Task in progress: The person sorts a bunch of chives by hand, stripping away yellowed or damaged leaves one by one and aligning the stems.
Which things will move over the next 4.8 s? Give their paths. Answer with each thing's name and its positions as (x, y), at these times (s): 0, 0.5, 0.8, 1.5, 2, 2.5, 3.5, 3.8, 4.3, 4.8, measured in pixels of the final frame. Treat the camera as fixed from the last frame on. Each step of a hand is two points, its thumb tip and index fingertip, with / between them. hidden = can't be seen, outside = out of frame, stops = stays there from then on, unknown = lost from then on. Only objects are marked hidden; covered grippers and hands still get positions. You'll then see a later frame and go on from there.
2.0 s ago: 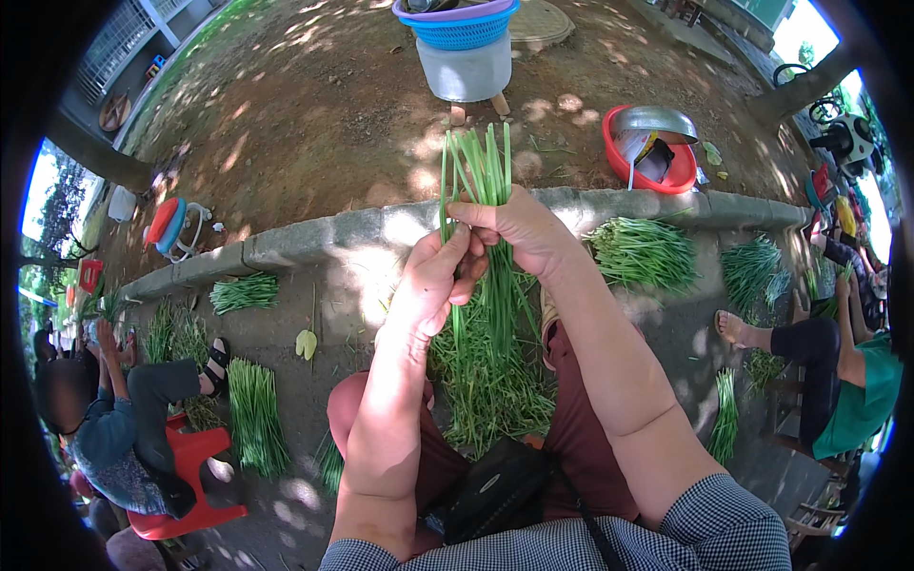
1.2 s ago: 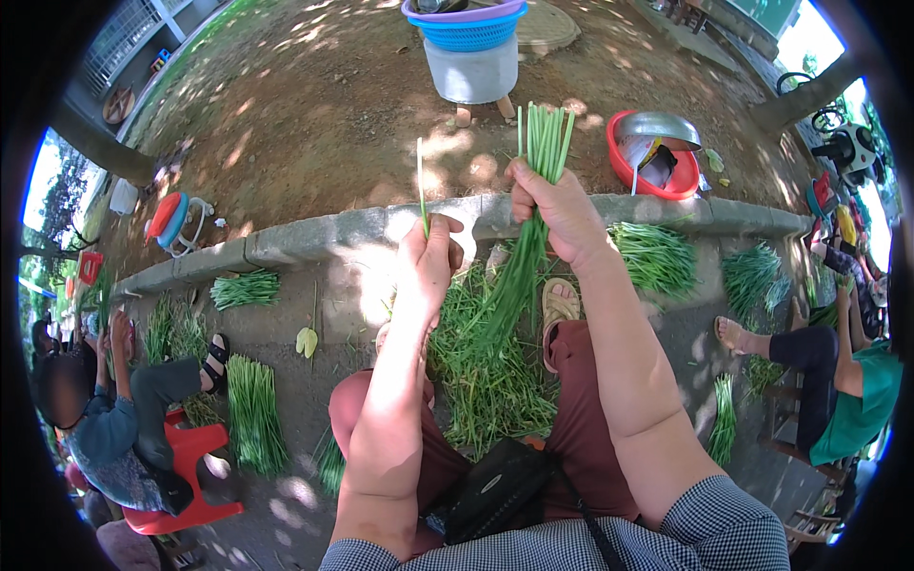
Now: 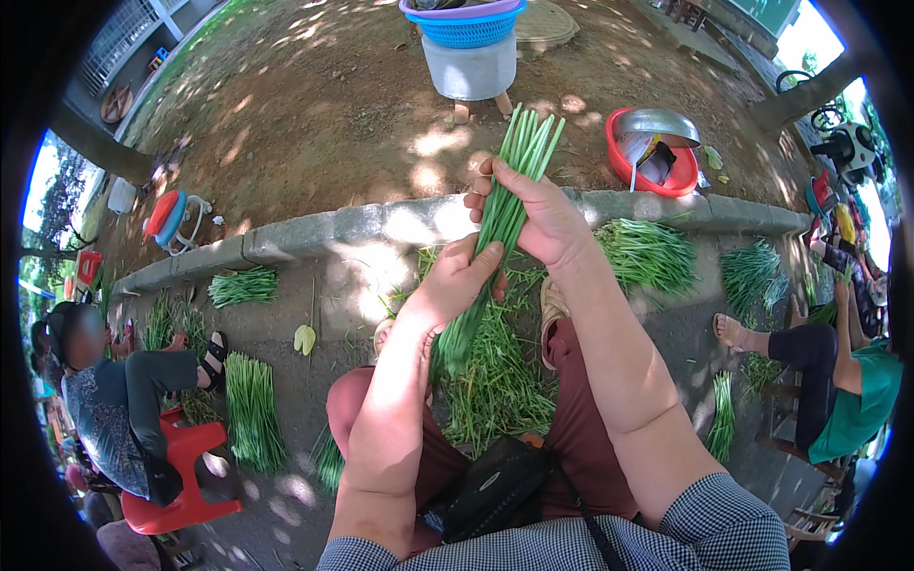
bunch of green chives: (497, 231) (511, 225) (499, 241) (469, 260) (473, 259) (475, 258) (478, 249) (479, 250) (480, 243) (483, 242)
left hand: (500, 245)/(507, 256) (495, 250)/(495, 229) (436, 206)/(411, 154) (425, 206)/(419, 174) (416, 197)/(421, 169) (417, 203)/(415, 183) (423, 204)/(414, 196) (421, 207)/(416, 202) (431, 213)/(425, 206) (421, 206)/(416, 189)
right hand: (504, 162)/(487, 169) (492, 167)/(488, 183) (455, 216)/(457, 224) (430, 259)/(445, 273) (434, 245)/(438, 255) (438, 253)/(441, 262) (445, 233)/(458, 232) (443, 233)/(456, 232) (442, 226)/(460, 232) (446, 225)/(465, 228)

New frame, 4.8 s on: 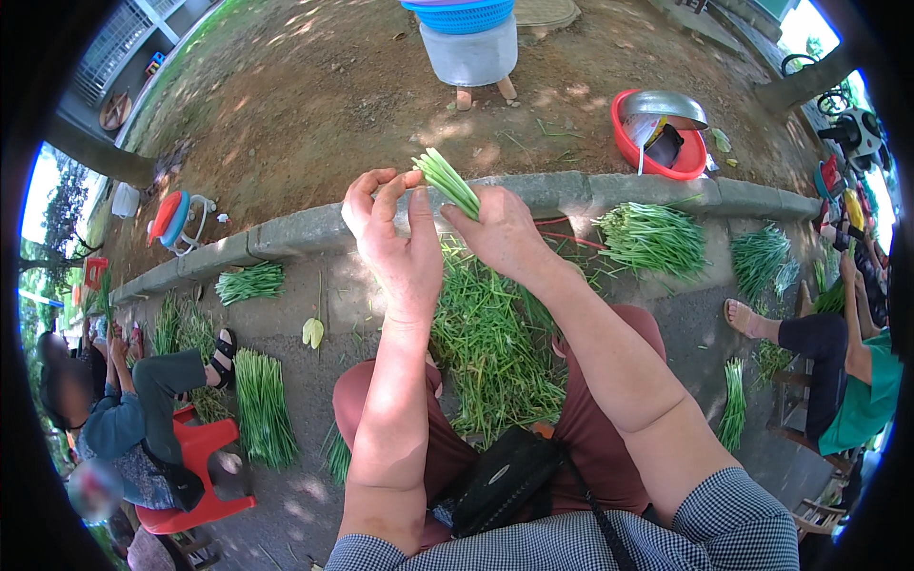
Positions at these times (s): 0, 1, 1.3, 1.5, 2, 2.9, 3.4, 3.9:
left hand: (420, 194)/(413, 177) (420, 189)/(413, 182) (418, 188)/(412, 182) (421, 189)/(415, 183) (421, 192)/(412, 194) (405, 181)/(404, 182) (522, 247)/(522, 238) (514, 236)/(520, 239)
right hand: (448, 212)/(468, 215) (450, 213)/(470, 213) (451, 214)/(470, 214) (452, 214)/(470, 211) (452, 219)/(467, 215) (452, 176)/(463, 207) (482, 185)/(482, 214) (466, 222)/(446, 226)

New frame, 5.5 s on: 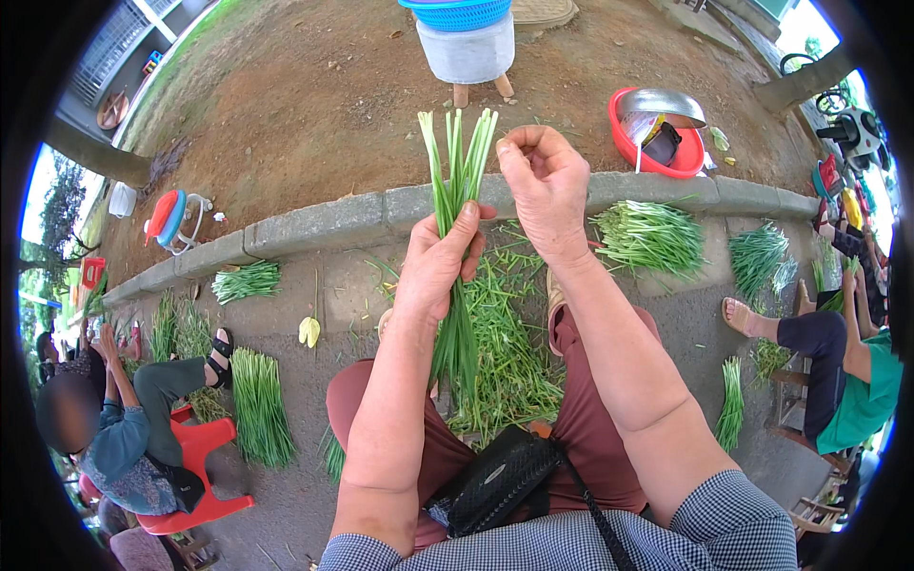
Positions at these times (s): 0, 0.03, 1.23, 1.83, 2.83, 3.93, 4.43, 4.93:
left hand: (477, 206)/(490, 219) (477, 206)/(490, 221) (480, 206)/(492, 239) (469, 199)/(493, 212) (460, 205)/(454, 216) (469, 203)/(488, 212) (452, 195)/(476, 208) (458, 198)/(477, 211)
right hand: (497, 152)/(500, 146) (499, 152)/(502, 144) (472, 174)/(476, 166) (538, 122)/(531, 124) (491, 160)/(485, 166) (469, 175)/(464, 160) (497, 145)/(476, 161) (504, 137)/(480, 152)

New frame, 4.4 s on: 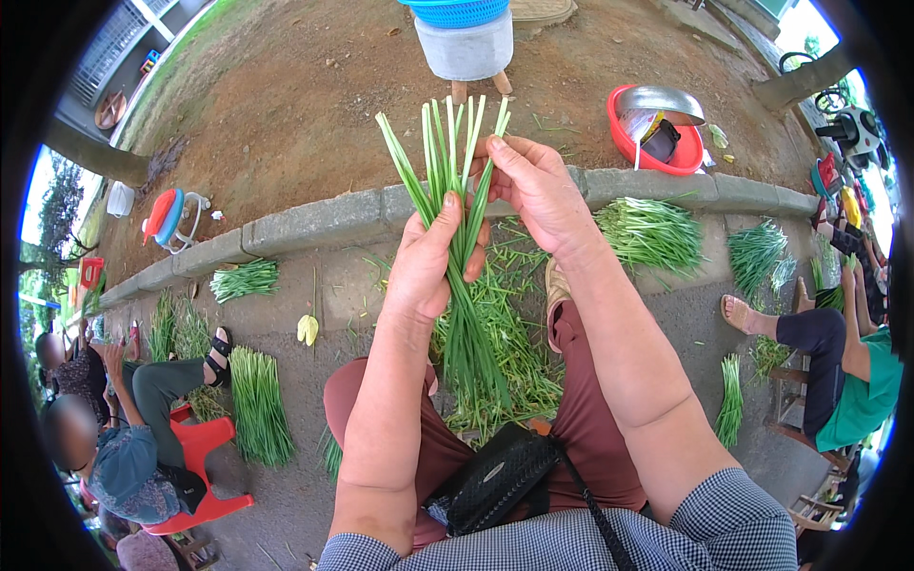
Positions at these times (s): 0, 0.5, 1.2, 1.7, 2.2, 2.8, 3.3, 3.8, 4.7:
left hand: (450, 190)/(474, 204) (456, 193)/(476, 207) (465, 200)/(469, 207) (462, 198)/(468, 206) (465, 198)/(470, 204) (472, 201)/(489, 215) (474, 202)/(488, 212) (477, 204)/(490, 210) (484, 207)/(494, 224)
right hand: (495, 140)/(474, 156) (502, 132)/(479, 147) (505, 130)/(492, 132) (480, 140)/(481, 145) (483, 149)/(477, 160) (481, 147)/(471, 158) (483, 151)/(472, 164) (494, 145)/(477, 156) (465, 156)/(458, 166)

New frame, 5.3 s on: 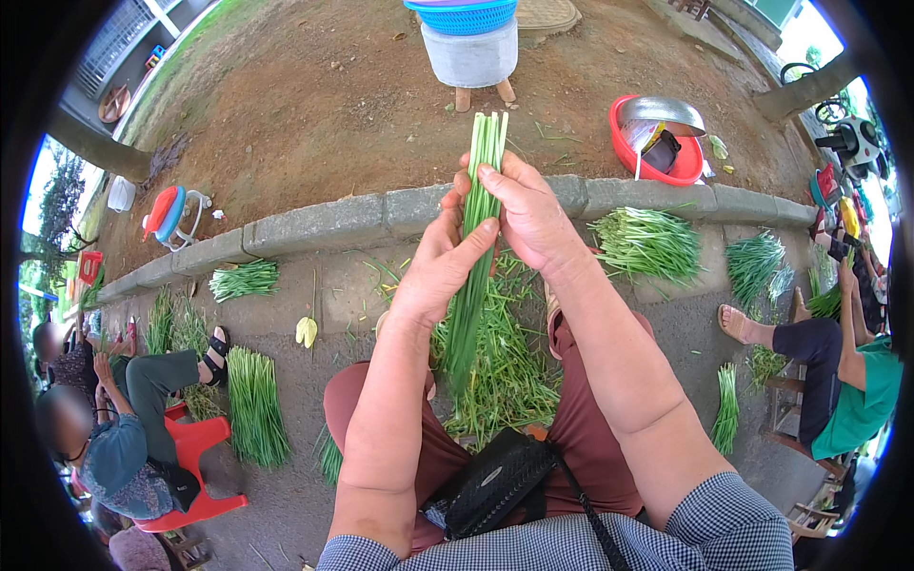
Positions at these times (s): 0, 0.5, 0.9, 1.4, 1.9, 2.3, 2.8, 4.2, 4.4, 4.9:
bunch of green chives: (477, 240) (473, 243) (486, 242) (490, 224) (506, 215) (559, 187) (572, 171) (563, 186) (561, 182) (568, 186)
left hand: (494, 217)/(494, 213) (486, 218)/(503, 232) (508, 239)/(510, 243) (508, 242)/(509, 246) (510, 249)/(509, 255) (440, 243)/(445, 242) (364, 199)/(376, 219) (425, 209)/(425, 214) (411, 196)/(410, 200) (372, 194)/(368, 196)
right hand: (483, 163)/(464, 163) (510, 135)/(456, 150) (488, 153)/(463, 170) (489, 151)/(479, 187) (531, 127)/(519, 164) (666, 121)/(653, 151) (678, 143)/(669, 162) (660, 131)/(654, 156) (655, 135)/(648, 157) (670, 131)/(662, 158)

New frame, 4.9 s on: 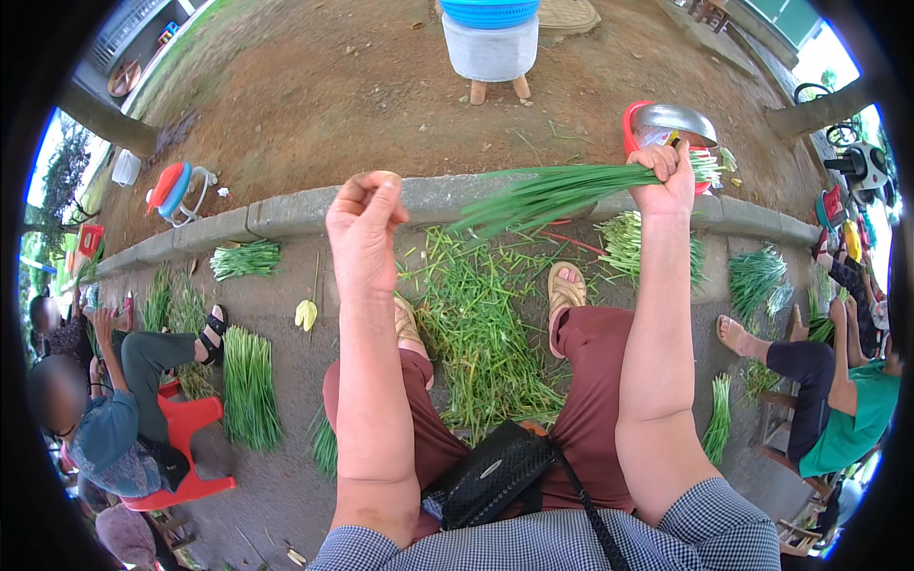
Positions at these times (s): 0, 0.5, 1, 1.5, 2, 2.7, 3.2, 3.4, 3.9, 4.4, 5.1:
left hand: (390, 178)/(386, 180) (459, 202)/(471, 221) (476, 215)/(480, 244) (479, 235)/(479, 236) (471, 258)/(469, 256) (452, 213)/(455, 219) (474, 231)/(474, 234) (455, 206)/(459, 208) (390, 189)/(383, 184) (426, 198)/(434, 207) (444, 222)/(449, 225)
right hand: (686, 140)/(677, 166) (671, 123)/(667, 155) (664, 121)/(661, 155) (660, 121)/(660, 156) (657, 119)/(652, 153) (674, 123)/(668, 155) (667, 121)/(664, 156) (660, 125)/(655, 156) (671, 152)/(664, 169) stops

